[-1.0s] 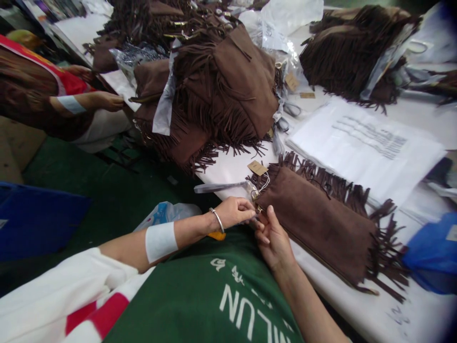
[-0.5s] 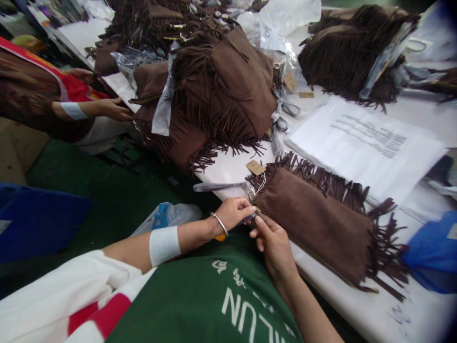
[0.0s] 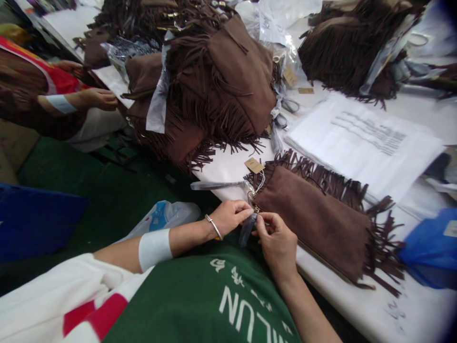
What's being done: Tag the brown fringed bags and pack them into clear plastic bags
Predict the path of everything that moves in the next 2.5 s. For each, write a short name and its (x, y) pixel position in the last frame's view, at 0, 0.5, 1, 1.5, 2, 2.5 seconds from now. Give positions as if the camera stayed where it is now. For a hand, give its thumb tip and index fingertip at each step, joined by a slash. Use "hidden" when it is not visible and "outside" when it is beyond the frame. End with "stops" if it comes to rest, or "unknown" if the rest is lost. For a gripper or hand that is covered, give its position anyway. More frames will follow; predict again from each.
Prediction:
small plastic-wrapped tassel: (247, 230) (257, 231) (244, 221) (241, 222) (246, 215) (247, 214)
left hand: (255, 213)/(253, 218) (257, 215)/(256, 215) (252, 207)/(251, 210) (249, 212)/(247, 216) (248, 218)/(253, 211) (247, 220)/(249, 213)
right hand: (257, 218)/(258, 219) (260, 216)/(264, 211) (258, 220)/(261, 208) (255, 217)/(257, 211) (259, 219)/(258, 211) (251, 217)/(255, 215)

